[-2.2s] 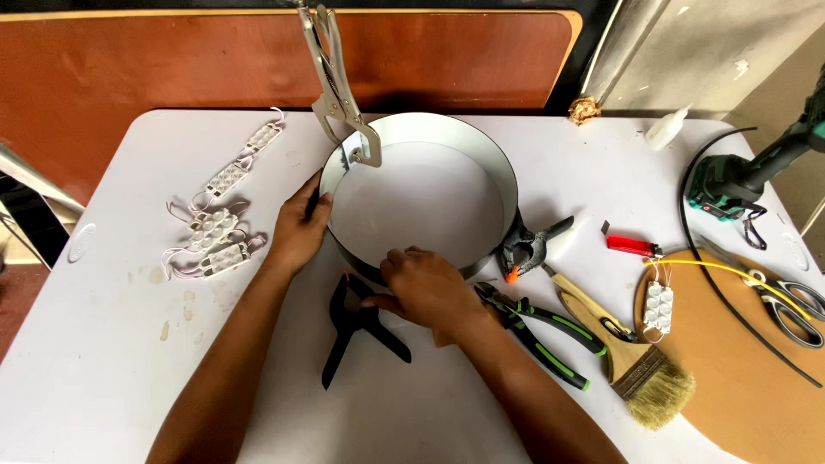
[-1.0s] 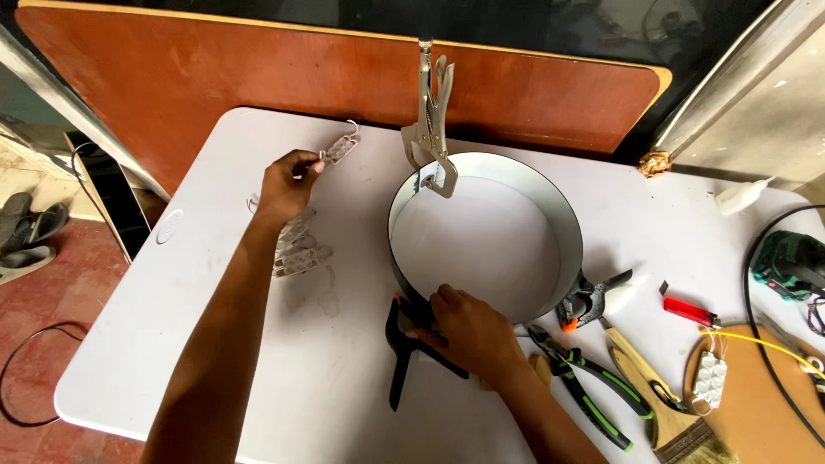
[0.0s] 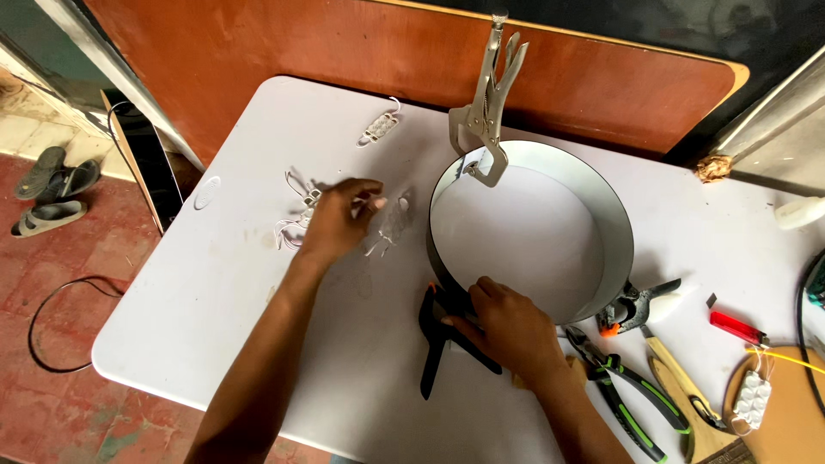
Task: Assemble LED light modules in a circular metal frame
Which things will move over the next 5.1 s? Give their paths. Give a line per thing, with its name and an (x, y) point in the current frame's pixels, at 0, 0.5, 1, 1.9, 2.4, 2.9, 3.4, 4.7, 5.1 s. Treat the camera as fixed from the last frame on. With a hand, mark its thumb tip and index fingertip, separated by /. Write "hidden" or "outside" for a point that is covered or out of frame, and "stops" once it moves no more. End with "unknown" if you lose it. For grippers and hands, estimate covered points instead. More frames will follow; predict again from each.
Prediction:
white LED module with wires: hidden (330, 208) (358, 198) (281, 164) (287, 168) (346, 195) (362, 186) stops
white LED module with wires: (333, 210) (333, 210) (333, 210) (333, 210) (333, 210) (333, 210) (323, 199) (499, 267) (487, 267)
left hand: (384, 202)/(384, 188) (337, 221)/(321, 200) (365, 197)/(358, 186) (279, 156)/(258, 153) (286, 162)/(260, 159) (344, 202)/(310, 175) (327, 215)/(311, 205) (479, 292)/(481, 254) (474, 280)/(470, 225)
right hand: (449, 318)/(475, 306) (448, 319)/(473, 308) (448, 319)/(473, 305) (448, 317)/(473, 306) (450, 316)/(474, 307) (448, 317)/(474, 309) (450, 314)/(476, 306) (507, 269)/(500, 256) (490, 279)/(493, 245)

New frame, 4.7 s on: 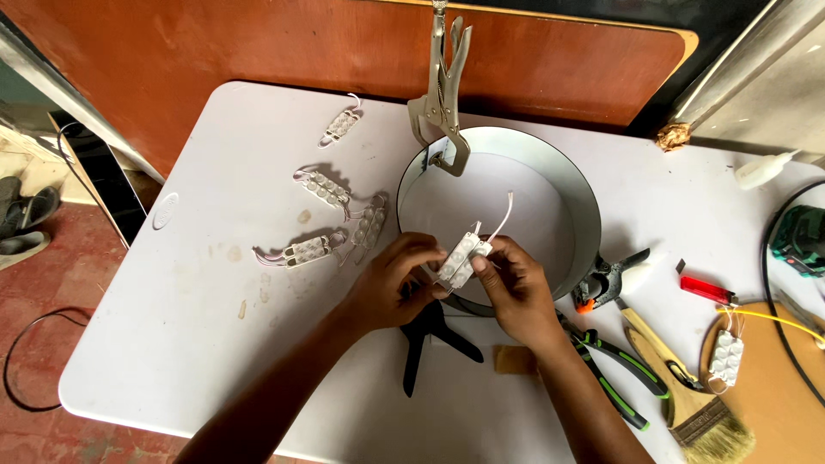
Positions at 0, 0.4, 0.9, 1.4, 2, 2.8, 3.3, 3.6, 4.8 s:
white LED module with wires: (463, 260) (450, 261) (446, 255) (447, 254) (453, 255) (445, 260) (443, 264) (453, 259) (512, 238)
left hand: (448, 286)/(446, 248) (444, 274)/(434, 220) (443, 276)/(428, 216) (441, 274)/(412, 214) (435, 264)/(414, 214) (431, 262)/(414, 217) (429, 260)/(421, 229) (444, 275)/(438, 243) (508, 271)/(483, 251)
right hand: (476, 260)/(468, 248) (459, 272)/(460, 237) (462, 272)/(454, 249) (461, 270)/(455, 246) (463, 270)/(462, 250) (455, 276)/(452, 256) (453, 281)/(452, 255) (457, 278)/(459, 264) (505, 251)/(503, 229)

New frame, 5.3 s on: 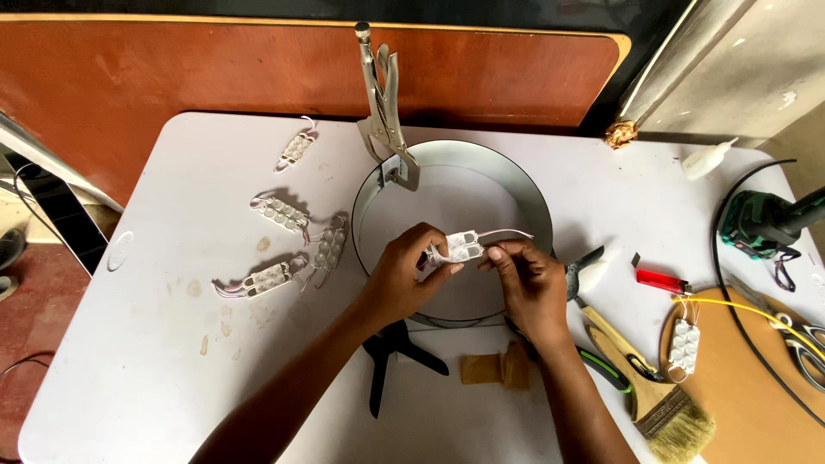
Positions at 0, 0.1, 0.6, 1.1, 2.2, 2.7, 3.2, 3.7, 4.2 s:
left hand: (456, 262)/(444, 255) (452, 260)/(442, 251) (446, 254)/(436, 246) (446, 254)/(435, 247) (448, 255)/(439, 235) (449, 253)/(448, 232) (451, 256)/(450, 239) (449, 261)/(453, 239) (433, 239)/(433, 220)
right hand: (493, 248)/(488, 254) (491, 249)/(483, 257) (513, 240)/(482, 255) (482, 256)/(486, 253) (488, 248)/(482, 250) (489, 247)/(487, 249) (486, 248)/(482, 255) (488, 246)/(487, 249) (478, 252)/(480, 250)

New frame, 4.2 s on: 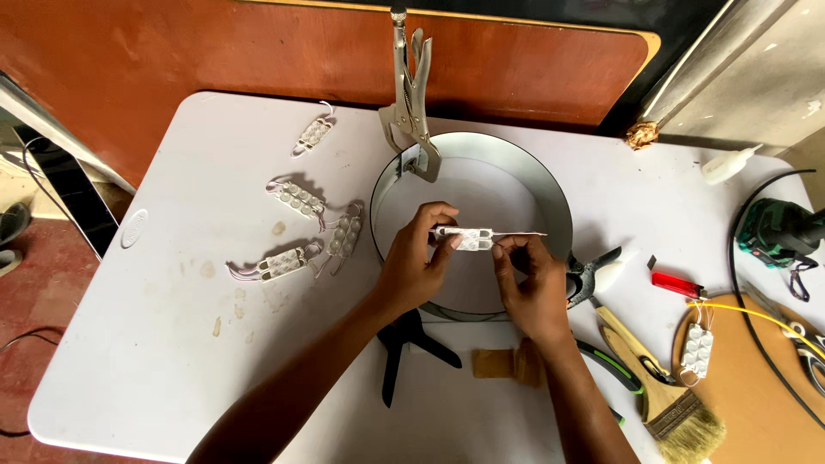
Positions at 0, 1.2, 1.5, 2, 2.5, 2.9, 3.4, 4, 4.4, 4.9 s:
white LED module with wires: (316, 133) (316, 133) (316, 133) (316, 133) (316, 133) (333, 149) (426, 242) (479, 256) stops
white LED module with wires: (467, 238) (470, 242) (463, 249) (464, 217) stops
left hand: (455, 232)/(455, 212) (459, 239)/(457, 213) (430, 218)/(426, 202) (306, 174)/(301, 165) (315, 145)/(312, 137) (334, 160)/(334, 144) (419, 238)/(415, 211) (489, 248)/(498, 219) (471, 263)/(493, 231) (457, 240)/(473, 213)
right hand: (498, 248)/(499, 246) (500, 242)/(502, 247) (489, 243)/(491, 244) (478, 253)/(490, 228) (474, 254)/(486, 240) (475, 253)/(484, 241) (480, 248)/(490, 233) (483, 259)/(491, 249) (485, 259)/(498, 254) (486, 252)/(495, 253)

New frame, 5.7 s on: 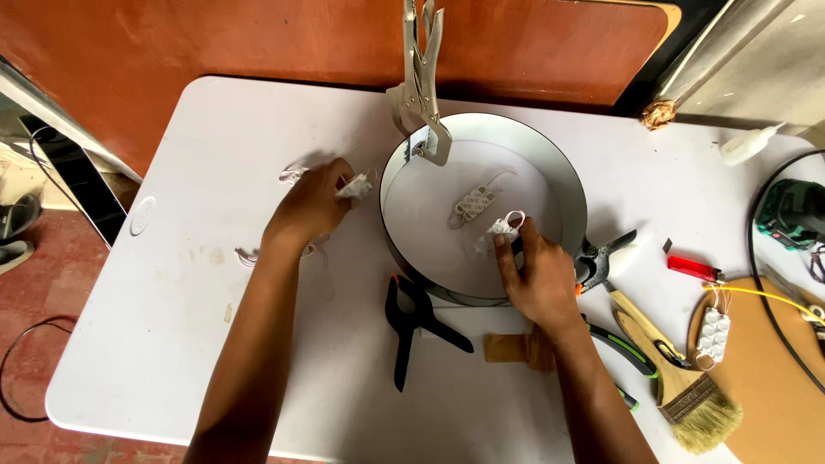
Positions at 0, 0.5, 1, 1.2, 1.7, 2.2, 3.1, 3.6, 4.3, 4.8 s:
white LED module with wires: (499, 232) (510, 232) (510, 240) (509, 238) (520, 235) (499, 249) (497, 244) (491, 249) (507, 246) (500, 258)
white LED module with wires: (352, 188) (396, 163) (471, 219) (463, 219) (456, 225) (464, 233) (460, 235) (475, 238) hidden hidden
white LED module with wires: (299, 178) (299, 178) (299, 178) (299, 178) (299, 178) (299, 178) (299, 178) (299, 178) (310, 193) (275, 173)
left hand: (350, 204)/(353, 182) (389, 171)/(384, 148) (464, 225)/(464, 208) (454, 215)/(457, 205) (445, 223)/(450, 203) (454, 236)/(457, 195) (457, 212)/(455, 198) (463, 217)/(464, 191) (306, 207)/(303, 177) (288, 169)/(298, 177)
right hand: (500, 239)/(510, 238) (515, 235)/(526, 227) (517, 232)/(514, 216) (518, 231)/(515, 212) (525, 227)/(529, 219) (497, 247)/(494, 230) (499, 239)/(503, 212) (488, 247)/(497, 227) (491, 244)/(505, 226) (485, 240)/(493, 232)

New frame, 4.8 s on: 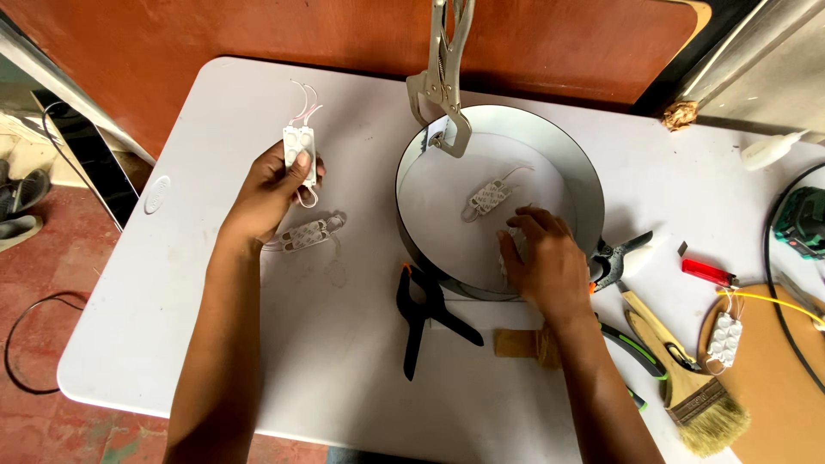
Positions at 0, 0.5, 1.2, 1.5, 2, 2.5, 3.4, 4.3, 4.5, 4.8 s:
white LED module with wires: (299, 155) (349, 179) (364, 184) (361, 182) (367, 186) (369, 186) (437, 173) (488, 213) stops
white LED module with wires: (490, 196) (490, 196) (490, 196) (490, 196) (490, 196) (487, 198) (501, 194) (512, 225) stops
left hand: (308, 153)/(317, 162) (362, 178)/(361, 184) (376, 186)/(376, 184) (373, 183)/(374, 181) (379, 190)/(380, 184) (382, 200)/(376, 189) (443, 180)/(439, 168) (485, 213)/(485, 197) (494, 225)/(486, 195) (493, 225)/(486, 199)
right hand: (502, 233)/(509, 226) (566, 229)/(552, 205) (518, 244)/(495, 235) (525, 241)/(505, 228) (524, 238)/(510, 227) (509, 199)/(483, 178) (510, 209)/(508, 206) (517, 223)/(521, 200) (508, 242)/(517, 194) (509, 242)/(521, 191)

